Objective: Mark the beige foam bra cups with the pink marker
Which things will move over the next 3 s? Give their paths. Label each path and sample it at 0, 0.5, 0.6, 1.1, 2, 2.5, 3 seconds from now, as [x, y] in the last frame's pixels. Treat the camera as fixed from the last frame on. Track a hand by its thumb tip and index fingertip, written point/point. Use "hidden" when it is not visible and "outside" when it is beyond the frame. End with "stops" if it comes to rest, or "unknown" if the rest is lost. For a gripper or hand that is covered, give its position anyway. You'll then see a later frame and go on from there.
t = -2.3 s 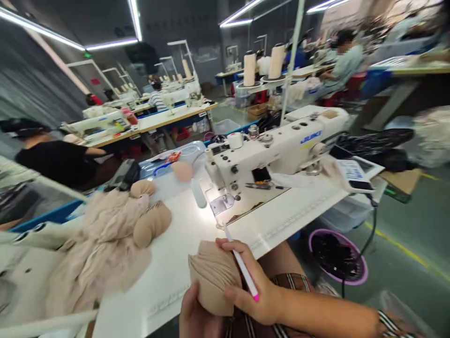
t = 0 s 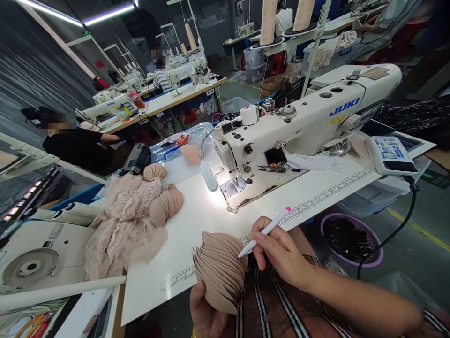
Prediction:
white marker with pink end: [265, 232] [263, 241] stops
left hand: [204, 281]/[203, 252] [205, 282]/[205, 252] [205, 281]/[205, 254] [204, 282]/[205, 260] [203, 279]/[203, 263] [203, 277]/[207, 258] [203, 275]/[206, 253]
right hand: [255, 231]/[255, 243] [253, 242]/[250, 253] [255, 243]/[252, 254] [252, 235]/[250, 246] [253, 240]/[251, 252] stops

